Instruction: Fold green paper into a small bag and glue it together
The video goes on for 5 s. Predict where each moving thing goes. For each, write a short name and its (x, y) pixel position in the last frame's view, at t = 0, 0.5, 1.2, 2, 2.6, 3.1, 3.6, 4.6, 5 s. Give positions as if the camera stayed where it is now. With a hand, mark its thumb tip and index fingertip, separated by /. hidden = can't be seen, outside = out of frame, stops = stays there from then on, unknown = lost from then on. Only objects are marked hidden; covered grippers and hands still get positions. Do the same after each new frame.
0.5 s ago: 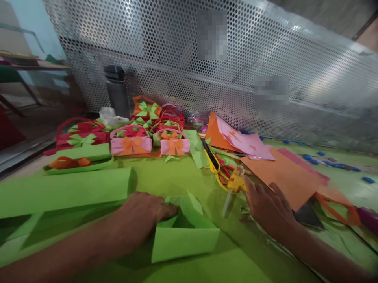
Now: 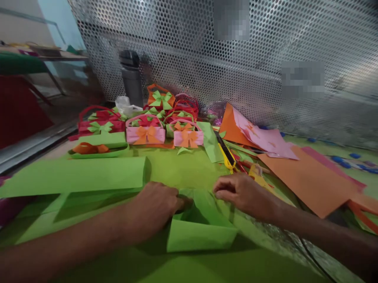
folded green paper bag: (201, 222) (200, 222) (198, 222) (197, 222) (196, 221) (197, 221) (196, 222) (189, 231) (192, 204)
right hand: (218, 194)/(216, 199) (209, 201)/(208, 204) (200, 197)/(210, 200) (195, 189)/(208, 192) (196, 179)/(208, 185) (208, 201)/(218, 191) (189, 190)/(205, 188) (205, 199)/(205, 198) (207, 181)/(204, 177)

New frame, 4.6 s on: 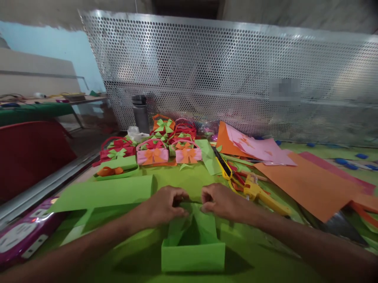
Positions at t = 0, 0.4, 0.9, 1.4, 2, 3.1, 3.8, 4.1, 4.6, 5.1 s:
folded green paper bag: (193, 238) (192, 210) (196, 195) (195, 187) (193, 170) (183, 158) (182, 157) (184, 158) (190, 159) (190, 154)
left hand: (187, 213)/(190, 205) (198, 194)/(193, 195) (206, 179)/(202, 182) (204, 175)/(201, 177) (195, 158)/(190, 164) (177, 148)/(177, 142) (178, 146)/(179, 142) (181, 147)/(180, 146) (188, 149)/(185, 152) unknown
right hand: (205, 208)/(206, 207) (203, 189)/(200, 187) (208, 173)/(211, 179) (211, 167)/(212, 172) (222, 154)/(221, 163) (220, 155)/(226, 170) (218, 161)/(223, 173) (210, 179)/(213, 164) (212, 174)/(209, 173) (214, 170)/(213, 173)

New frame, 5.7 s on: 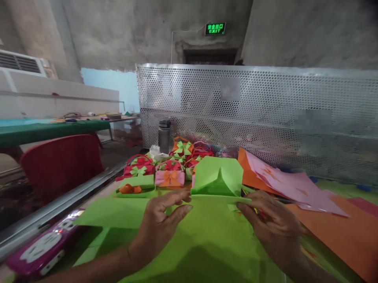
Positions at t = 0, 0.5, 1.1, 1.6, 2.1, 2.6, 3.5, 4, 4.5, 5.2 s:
folded green paper bag: (217, 181) (214, 188) (214, 187) (216, 195) (217, 199) (215, 200) (218, 201) (215, 206) (215, 205) (223, 217)
left hand: (189, 205)/(192, 192) (190, 206)/(193, 200) (191, 208)/(194, 203) (184, 207)/(193, 203) (186, 206)/(191, 199) (186, 208)/(190, 202) (194, 205)/(194, 222) (191, 217)/(189, 231) (190, 218)/(188, 233) (208, 238)/(213, 248)
right hand: (241, 205)/(242, 209) (236, 212)/(236, 214) (237, 210)/(236, 213) (240, 214)/(237, 212) (239, 210)/(236, 209) (238, 209)/(235, 209) (242, 206)/(238, 206) (239, 210)/(236, 208) (234, 210)/(235, 211) (223, 239)/(219, 245)

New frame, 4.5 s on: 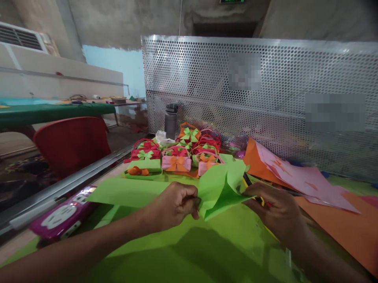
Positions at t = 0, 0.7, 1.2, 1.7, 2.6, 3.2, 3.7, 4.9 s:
folded green paper bag: (223, 191) (232, 203) (225, 216) (223, 221) (226, 221) (228, 220) (229, 227) (226, 226)
left hand: (198, 202)/(195, 215) (216, 221)/(221, 231) (225, 231)/(232, 223) (228, 234)/(233, 232) (230, 236)/(235, 242) (219, 230)/(227, 234) (216, 233)/(228, 234) (226, 228)/(235, 240)
right hand: (243, 197)/(244, 198) (231, 223)/(227, 229) (228, 228)/(221, 225) (229, 226)/(226, 231) (228, 221)/(230, 228) (234, 220)/(236, 230) (236, 225)/(249, 239) (232, 224)/(231, 235)

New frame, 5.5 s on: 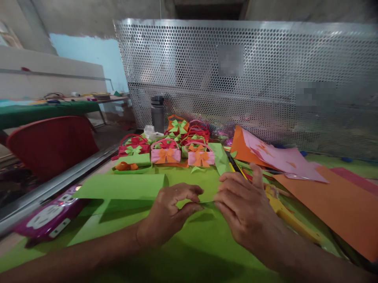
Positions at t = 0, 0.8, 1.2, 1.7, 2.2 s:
folded green paper bag: (208, 203) (207, 201) (208, 204) (208, 202) (212, 209)
left hand: (201, 204)/(200, 205) (197, 201)/(202, 199) (204, 203)/(207, 213) (197, 199)/(201, 206) (212, 197)/(217, 207)
right hand: (221, 197)/(217, 208) (221, 195)/(218, 206) (219, 204)/(214, 213) (223, 201)/(220, 212) (224, 201)/(210, 195)

